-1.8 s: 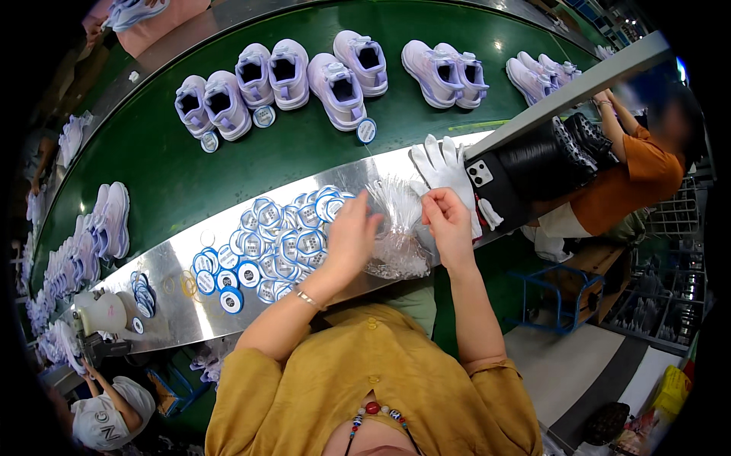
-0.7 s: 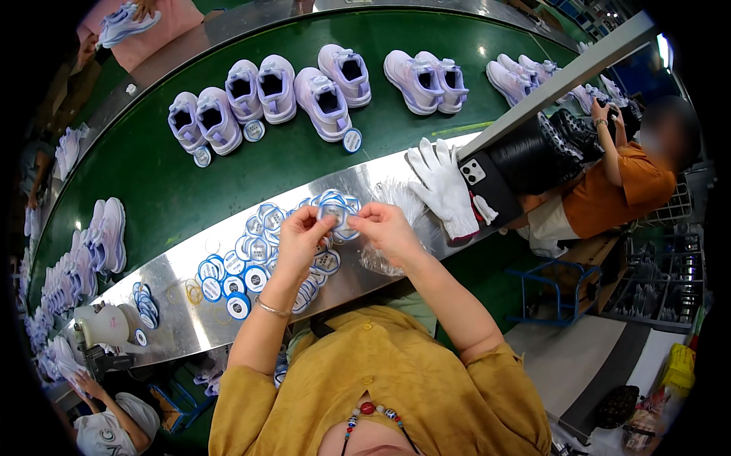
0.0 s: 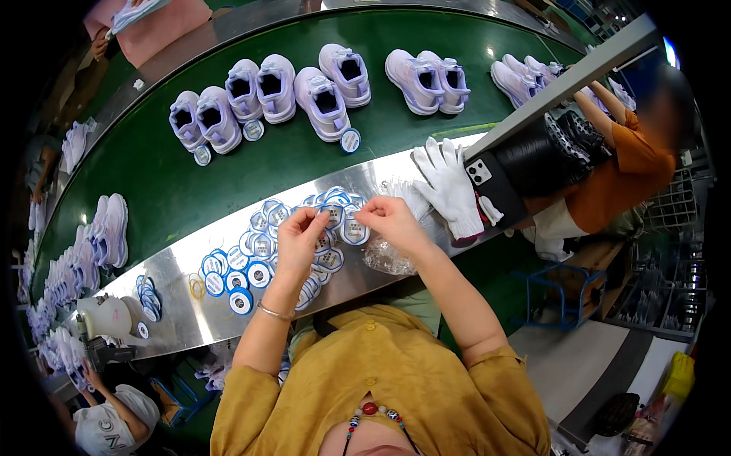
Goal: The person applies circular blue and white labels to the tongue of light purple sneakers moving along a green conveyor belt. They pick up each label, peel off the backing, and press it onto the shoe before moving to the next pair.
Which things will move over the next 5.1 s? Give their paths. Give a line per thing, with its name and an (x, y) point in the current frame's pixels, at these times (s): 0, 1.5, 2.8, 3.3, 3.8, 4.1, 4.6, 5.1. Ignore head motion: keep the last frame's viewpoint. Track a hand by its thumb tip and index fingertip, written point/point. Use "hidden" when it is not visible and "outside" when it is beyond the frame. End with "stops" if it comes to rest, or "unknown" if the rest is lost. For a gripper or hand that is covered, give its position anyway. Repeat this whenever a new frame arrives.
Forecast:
light purple sneaker: (412, 82) (412, 82) (412, 82) (412, 82) (412, 82) (379, 92) (371, 98) (355, 103)
round blue tag with black centre: hidden (262, 273) (273, 260) (316, 214) hidden hidden hidden hidden
left hand: (326, 213)/(327, 214) (274, 276)/(262, 267) (264, 255)/(265, 256) (307, 211)/(310, 212) (381, 130)/(382, 125) (377, 119)/(385, 104) (379, 126)/(378, 129) (392, 119)/(392, 119)
right hand: (355, 216)/(358, 218) (307, 281)/(312, 277) (282, 258)/(289, 259) (322, 217)/(325, 215) (407, 143)/(407, 143) (419, 133)/(419, 130) (394, 133)/(393, 132) (400, 115)/(397, 107)

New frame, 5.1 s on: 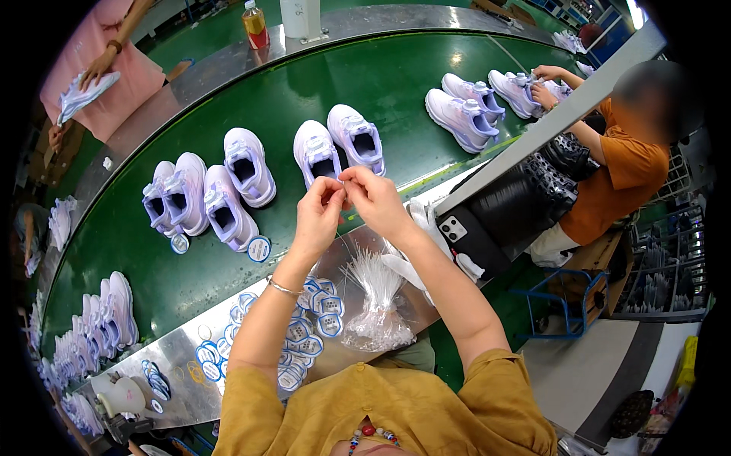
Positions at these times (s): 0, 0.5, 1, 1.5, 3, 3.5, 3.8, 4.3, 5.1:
round blue and white tag: hidden hidden hidden hidden (350, 291) (345, 293) (345, 294) (349, 292) (362, 330)
left hand: (340, 190)/(341, 190) (332, 194)/(331, 193) (323, 201)/(326, 185) (324, 207)/(329, 184) (352, 304)/(345, 290) (348, 300)/(341, 297) (347, 301)/(342, 298) (351, 300)/(346, 296) (292, 339)/(290, 336)
right hand: (347, 185)/(343, 176) (338, 187)/(335, 185) (331, 193)/(333, 189) (330, 200)/(336, 200) (378, 285)/(381, 283) (356, 293)/(361, 290) (355, 292)/(360, 291) (357, 289)/(359, 288) (357, 326)/(360, 324)

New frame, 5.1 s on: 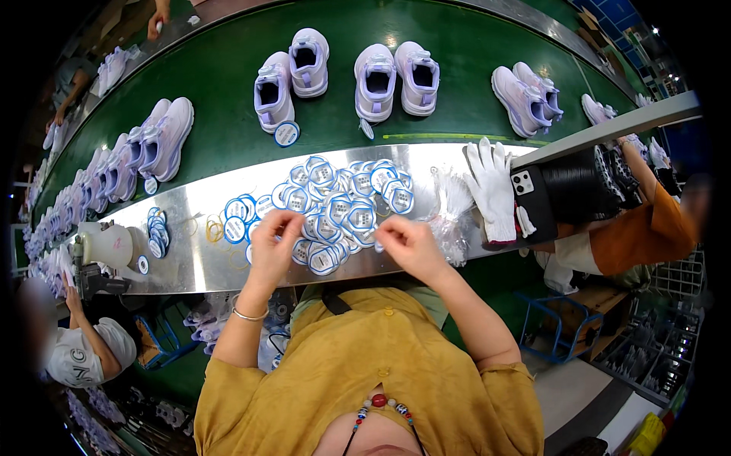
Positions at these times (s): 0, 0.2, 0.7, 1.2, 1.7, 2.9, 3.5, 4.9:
light purple sneaker: (375, 82) (375, 82) (375, 82) (375, 82) (375, 82) (337, 78) (324, 85) (324, 85)
light purple sneaker: (418, 79) (418, 79) (418, 79) (418, 79) (418, 79) (376, 67) (353, 77) (353, 77)
light purple sneaker: (517, 103) (517, 103) (517, 103) (517, 103) (517, 103) (517, 103) (501, 80) (470, 88)
light purple sneaker: (539, 92) (539, 92) (539, 92) (539, 92) (539, 92) (539, 92) (533, 85) (514, 91)
round blue tag with black centre: hidden (288, 226) (287, 225) (297, 215) (353, 193) hidden (516, 161) hidden
left hand: (304, 226)/(303, 223) (283, 231)/(274, 216) (286, 227)/(278, 213) (298, 215)/(293, 208) (352, 197)/(348, 197) (380, 90)/(384, 80) (529, 118)/(533, 100) (439, 121)/(436, 122)
right hand: (377, 237)/(380, 238) (374, 232)/(377, 232) (356, 232)/(361, 232) (332, 223)/(334, 224) (366, 195)/(369, 198) (505, 135)/(506, 140) (515, 164)/(516, 163) (465, 146)/(466, 141)

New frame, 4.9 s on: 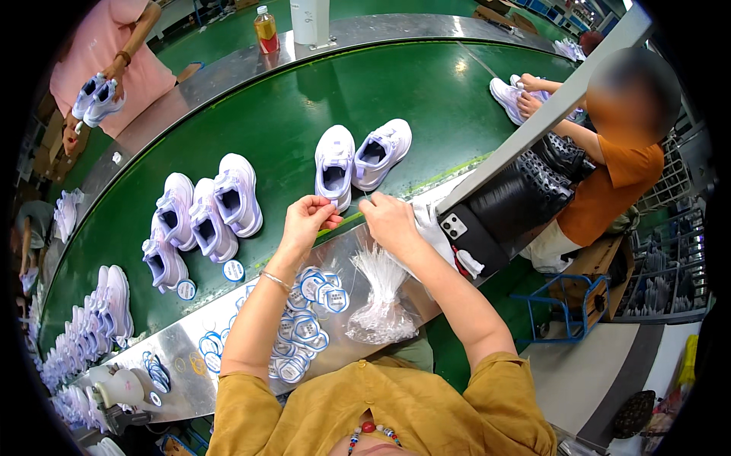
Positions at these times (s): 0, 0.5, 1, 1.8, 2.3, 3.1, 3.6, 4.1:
light purple sneaker: (335, 166) (327, 166) (327, 166) (327, 166) (327, 166) (282, 171) (261, 200) (261, 200)
light purple sneaker: (382, 154) (382, 154) (382, 154) (382, 154) (382, 154) (318, 176) (308, 186) (308, 186)
round blue tag with black centre: hidden (337, 211) (336, 214) (326, 220) (323, 221) (303, 221) (292, 221) (292, 221)
left hand: (333, 204)/(331, 204) (309, 198)/(313, 196) (330, 199)/(331, 199) (318, 211)/(322, 185) (316, 214)/(317, 184) (297, 205)/(293, 189) (401, 307)/(402, 281) (354, 293)/(351, 280)
right hand: (370, 216)/(368, 212) (354, 199)/(349, 194) (347, 194)/(345, 190) (325, 203)/(324, 204) (322, 210)/(324, 208) (329, 206)/(335, 195) (377, 250)/(376, 251) (375, 281)/(377, 269)

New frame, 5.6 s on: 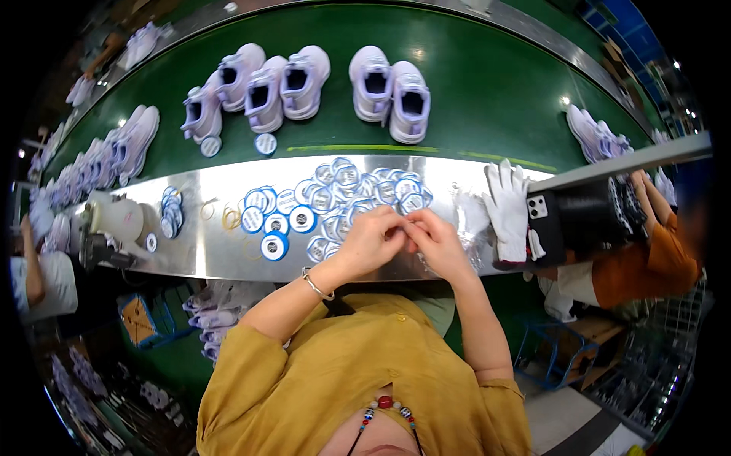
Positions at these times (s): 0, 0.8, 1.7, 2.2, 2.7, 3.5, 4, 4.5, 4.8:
round blue tag with black centre: (276, 225) (277, 223) (338, 221) (404, 226) hidden hidden (486, 224) stops
left hand: (404, 232)/(406, 227) (296, 219)/(286, 207) (336, 218)/(331, 218) (382, 220)/(381, 222) (435, 168)/(427, 172) (432, 174)/(430, 160) (432, 158)/(425, 154) (426, 193)/(426, 174) (417, 204)/(418, 189)
right hand: (412, 225)/(408, 220) (362, 232)/(364, 231) (352, 220)/(353, 219) (391, 236)/(395, 235) (426, 229)/(435, 229) (446, 217)/(448, 215) (455, 189)/(460, 187) (470, 172)/(471, 162) (472, 186)/(467, 180)

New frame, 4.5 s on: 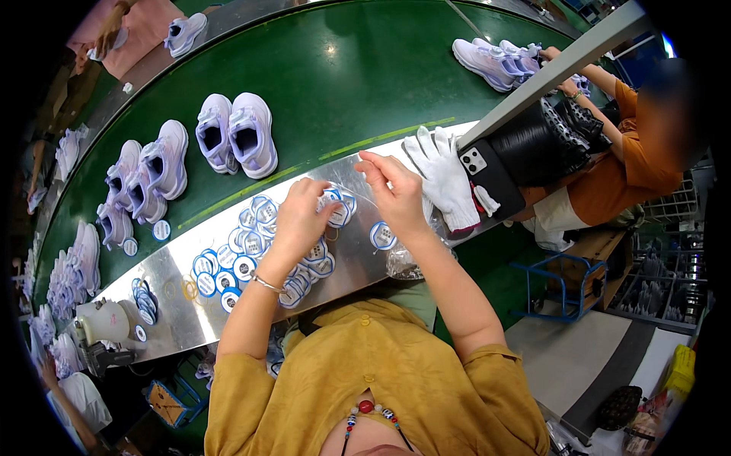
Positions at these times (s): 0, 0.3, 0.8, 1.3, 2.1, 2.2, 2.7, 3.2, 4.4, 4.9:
round blue and white tag: (329, 203) (335, 209) (344, 219) (351, 211) (340, 236) (342, 239) hidden hidden hidden hidden
round blue tag with black centre: hidden hidden hidden hidden hidden hidden (278, 208) (238, 251) (306, 217) (335, 215)
left hand: (336, 204)/(327, 186) (335, 216)/(330, 201) (331, 223)/(333, 217) (344, 207)/(344, 206) (338, 234)/(338, 235) (337, 247)/(335, 248) (283, 213)/(273, 199) (244, 257)/(234, 246) (301, 221)/(296, 216) (328, 207)/(328, 209)
right hand: (366, 167)/(364, 156) (370, 183)/(365, 177) (355, 213)/(357, 214) (363, 206)/(367, 205) (346, 242)/(345, 234) (346, 253)/(345, 248) (341, 232)/(344, 234) (336, 233)/(340, 234) (317, 222)/(324, 225) (344, 211)/(347, 214)

